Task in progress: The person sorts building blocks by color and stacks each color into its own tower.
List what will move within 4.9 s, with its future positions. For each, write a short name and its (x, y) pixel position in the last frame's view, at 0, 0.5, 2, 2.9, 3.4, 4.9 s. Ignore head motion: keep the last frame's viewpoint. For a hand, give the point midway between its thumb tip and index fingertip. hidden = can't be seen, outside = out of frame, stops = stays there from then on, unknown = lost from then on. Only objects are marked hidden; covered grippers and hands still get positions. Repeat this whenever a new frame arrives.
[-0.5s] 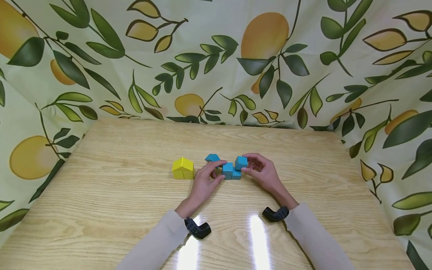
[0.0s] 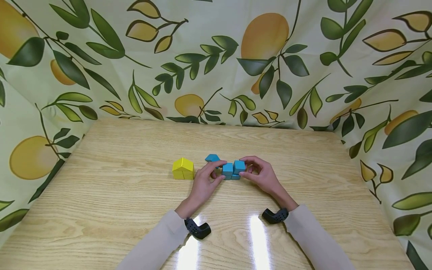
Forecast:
blue triangular block: (213, 158) (213, 158) (213, 158) (213, 158) (213, 158) (239, 156)
right hand: (244, 168) (242, 170) (243, 169) (233, 155) (224, 156) (243, 157)

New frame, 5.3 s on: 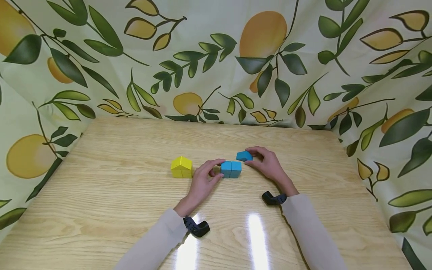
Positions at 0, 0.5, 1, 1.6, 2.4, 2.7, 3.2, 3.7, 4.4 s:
blue triangular block: (244, 156) (244, 155) (243, 153) (238, 158) (231, 163) stops
right hand: (248, 156) (250, 155) (250, 154) (244, 159) (237, 164) (240, 165) stops

